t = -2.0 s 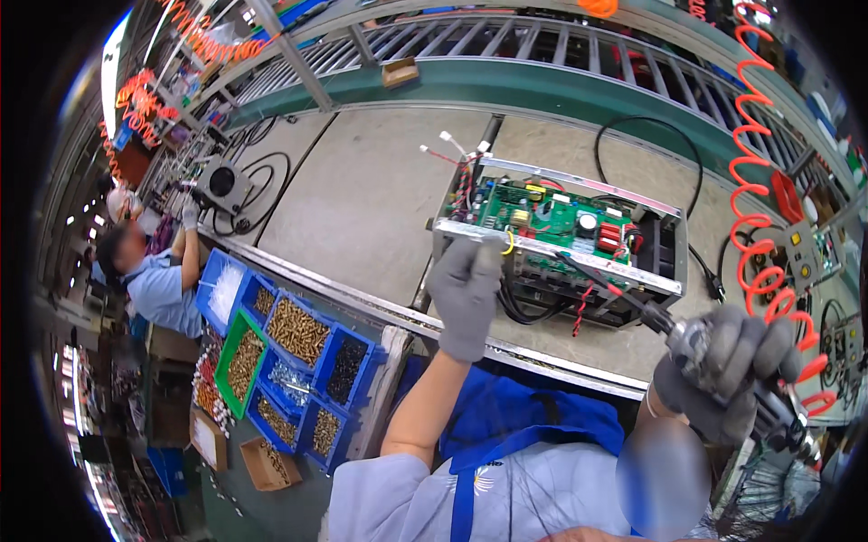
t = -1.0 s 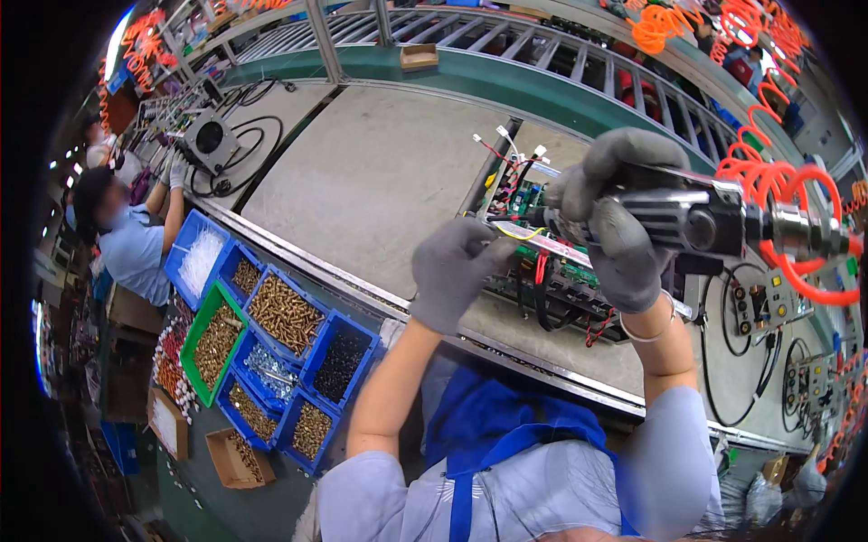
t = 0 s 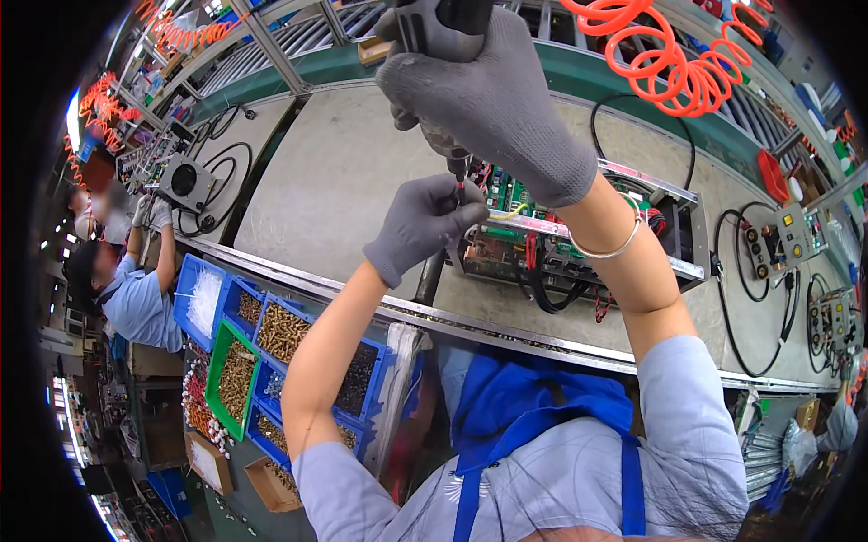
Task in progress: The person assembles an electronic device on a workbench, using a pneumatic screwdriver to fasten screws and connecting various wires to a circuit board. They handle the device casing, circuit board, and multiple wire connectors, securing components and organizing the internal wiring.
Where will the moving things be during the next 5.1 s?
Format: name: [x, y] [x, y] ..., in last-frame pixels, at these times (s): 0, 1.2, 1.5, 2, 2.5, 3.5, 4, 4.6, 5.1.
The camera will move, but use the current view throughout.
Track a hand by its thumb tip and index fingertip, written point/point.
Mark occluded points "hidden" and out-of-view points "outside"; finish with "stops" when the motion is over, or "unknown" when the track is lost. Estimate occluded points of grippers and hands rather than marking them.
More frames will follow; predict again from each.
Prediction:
silver pneumatic screwdriver: [448, 61] [722, 393] [755, 409] [760, 406] [765, 402] [815, 334] [818, 305] [790, 187] [768, 134]
open electronic device with metal rails: [576, 241] [576, 241] [576, 241] [576, 241] [576, 241] [576, 241] [576, 241] [575, 227] [569, 206]
left hand: [485, 215]/[478, 211] [356, 385]/[354, 375] [338, 387]/[332, 383] [602, 305]/[601, 295] [608, 294]/[615, 298] [668, 274]/[699, 215] [667, 275]/[690, 225] [667, 272]/[693, 219] [668, 226]/[683, 178]
right hand: [387, 70]/[405, 49] [735, 439]/[767, 424] [756, 420]/[792, 408] [767, 421]/[783, 412] [761, 414]/[788, 396] [816, 334]/[843, 284] [812, 285]/[832, 239] [786, 168]/[772, 131] [762, 116]/[750, 93]

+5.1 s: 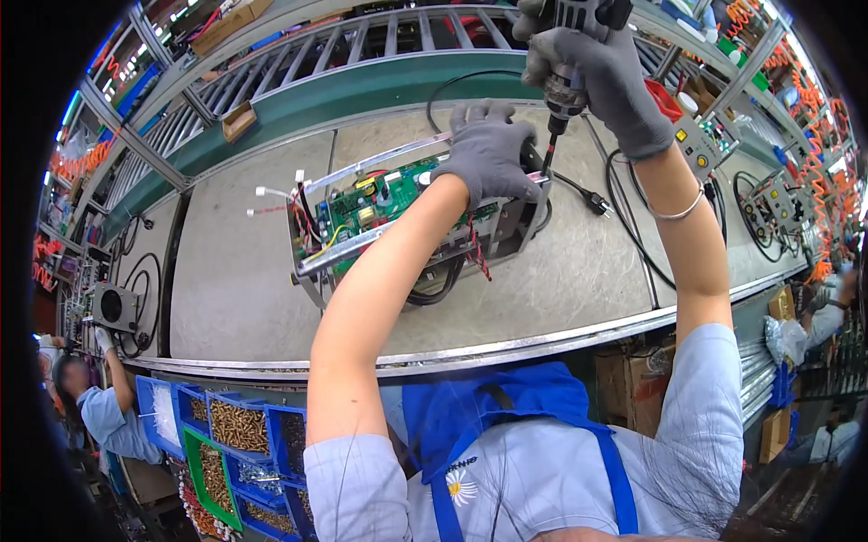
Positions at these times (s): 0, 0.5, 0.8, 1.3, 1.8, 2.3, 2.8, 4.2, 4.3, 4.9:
silver pneumatic screwdriver: [572, 47] [578, 283] [495, 349] [497, 359] [558, 336] [555, 328] [567, 309] [541, 324] [518, 324] [525, 329]
open electronic device with metal rails: [418, 220] [374, 218] stops
left hand: [527, 196]/[529, 141] [563, 305]/[548, 268] [467, 349]/[461, 336] [257, 469]/[249, 466] [254, 468]/[249, 469] [211, 475]/[217, 473] [225, 300]/[236, 288] [438, 182]/[446, 171] [432, 186]/[440, 175] [436, 185]/[452, 171]
right hand: [551, 32]/[536, 16] [539, 307]/[533, 252] [492, 330]/[475, 347] [520, 373]/[482, 355] [574, 374]/[530, 315] [557, 353]/[523, 305] [589, 288]/[533, 290] [537, 360]/[513, 300] [519, 362]/[509, 297] [543, 326]/[520, 325]

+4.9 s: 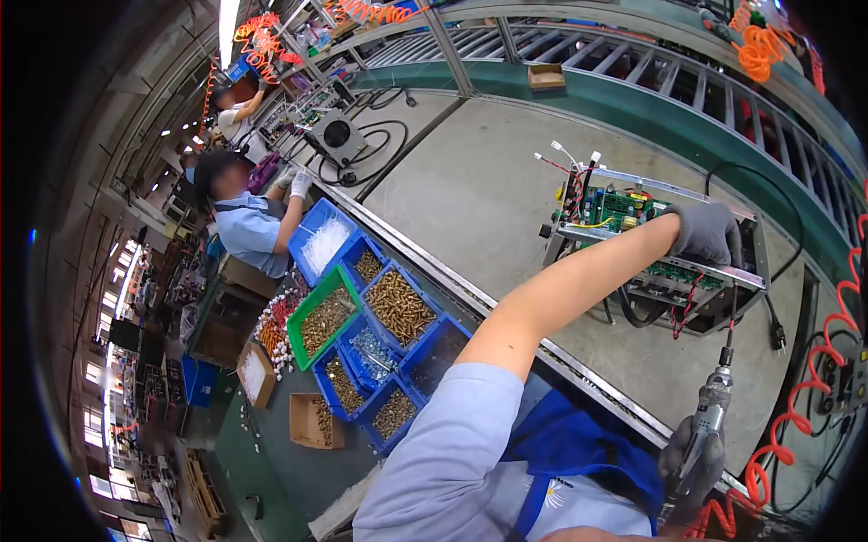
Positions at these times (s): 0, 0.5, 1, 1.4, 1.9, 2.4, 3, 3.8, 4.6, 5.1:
silver pneumatic screwdriver: [703, 427] [701, 429] [663, 435] [629, 411] [622, 411] [595, 405] [590, 407] [726, 398] [667, 321] [667, 321]
open electronic device with metal rails: [651, 251] [651, 251] [651, 251] [651, 251] [651, 251] [651, 251] [651, 251] [647, 243] [603, 222] [588, 204]
left hand: [719, 268]/[733, 265] [729, 210]/[738, 199] [673, 173]/[686, 168] [647, 204]/[661, 206] [619, 230]/[634, 224] [615, 227]/[633, 225] [615, 223]/[632, 220] [601, 248]/[622, 179] [603, 241]/[603, 182] [627, 215]/[623, 184]
right hand: [718, 434]/[698, 421] [715, 435]/[698, 422] [653, 453]/[668, 397] [612, 436]/[633, 379] [633, 422]/[614, 389] [610, 410]/[587, 391] [602, 396]/[580, 383] [710, 403]/[728, 385] [843, 391]/[845, 399] [844, 407]/[851, 400]

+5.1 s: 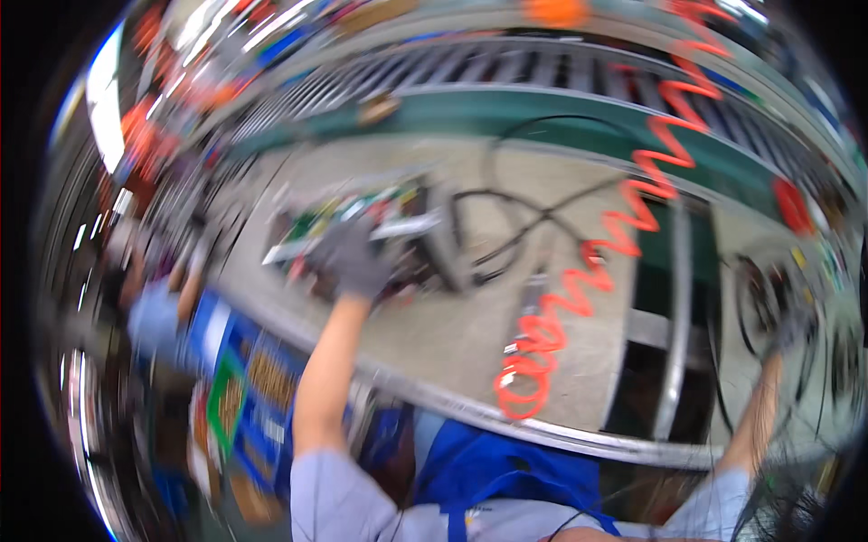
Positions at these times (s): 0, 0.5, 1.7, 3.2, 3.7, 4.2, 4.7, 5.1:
silver pneumatic screwdriver: [529, 314] [529, 314] [529, 314] [843, 358] [746, 386] [737, 412] stops
open electronic device with metal rails: [373, 237] [331, 254] [316, 245] [332, 255] stops
open electronic device with green circuit board: [793, 291] [743, 241] [642, 323] [666, 300] [670, 296] [660, 313] [670, 326] [670, 326]
bundle of wires with white connectors: hidden hidden hidden hidden [601, 290] [601, 290] [610, 273] [616, 261]
left hand: [401, 235]/[380, 208] [372, 238]/[344, 214] [359, 244]/[326, 216] [583, 375]/[554, 318] [574, 375]/[566, 328] [555, 351]/[558, 316] [575, 327]/[628, 250] [621, 280]/[625, 264]
right hand: [793, 306]/[800, 294] [738, 267]/[741, 267] [632, 340]/[620, 349] [817, 363]/[843, 355] [736, 384]/[752, 371] [723, 366]/[721, 362] [638, 411]/[665, 389] [591, 351]/[614, 333]

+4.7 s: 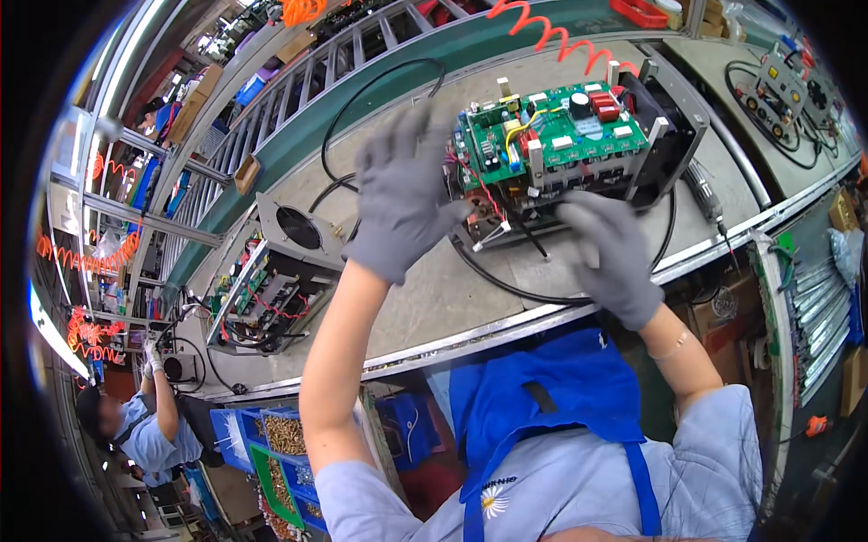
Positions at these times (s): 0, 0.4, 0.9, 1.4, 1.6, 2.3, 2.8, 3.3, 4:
bundle of wires with white connectors: [460, 140] [462, 130] [430, 123] [429, 97] [428, 102] [423, 124] [445, 101] [449, 99] [439, 99]
left hand: [466, 201]/[446, 109] [475, 140]/[474, 126] [445, 137]/[456, 122] [453, 103]/[450, 80] [456, 104]/[457, 72] [446, 143]/[462, 125] [464, 99]/[458, 99] [463, 94]/[461, 97] [466, 99]/[466, 97]
right hand: [579, 236]/[581, 196] [508, 217]/[517, 189] [457, 176]/[472, 170] [500, 176]/[508, 168] [503, 199]/[513, 198] [459, 180]/[456, 196] [503, 147]/[502, 164] [498, 229]/[499, 250] [517, 216]/[521, 215]

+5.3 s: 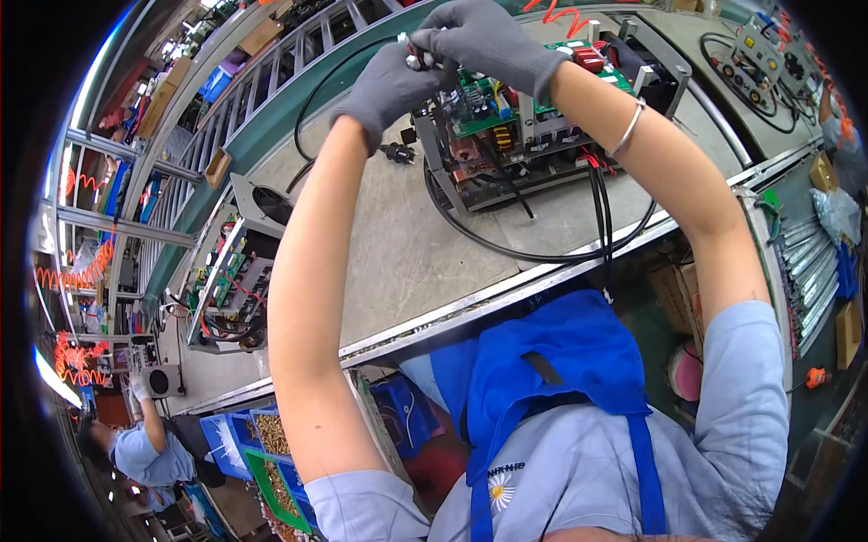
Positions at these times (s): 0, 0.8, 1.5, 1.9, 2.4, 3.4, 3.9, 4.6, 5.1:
bundle of wires with white connectors: [418, 57] [424, 121] stops
twisted red and black wire: [595, 163] [595, 163] [595, 163] [595, 163] [595, 163] [592, 173] [597, 156] [673, 132] [610, 174]
left hand: [448, 70]/[445, 64] [406, 147]/[413, 141] [443, 166]/[439, 159] [456, 180]/[435, 162] [458, 176]/[444, 163] [591, 237]/[582, 212] [568, 105]/[554, 69] [595, 132]/[588, 92] [586, 117]/[595, 118]
right hand: [426, 36]/[420, 25] [448, 205]/[462, 190] [477, 191]/[470, 210] [467, 189]/[467, 207] [463, 183]/[463, 191] [603, 183]/[600, 176] [601, 139]/[597, 154] [777, 220]/[744, 123] [618, 124]/[601, 99]

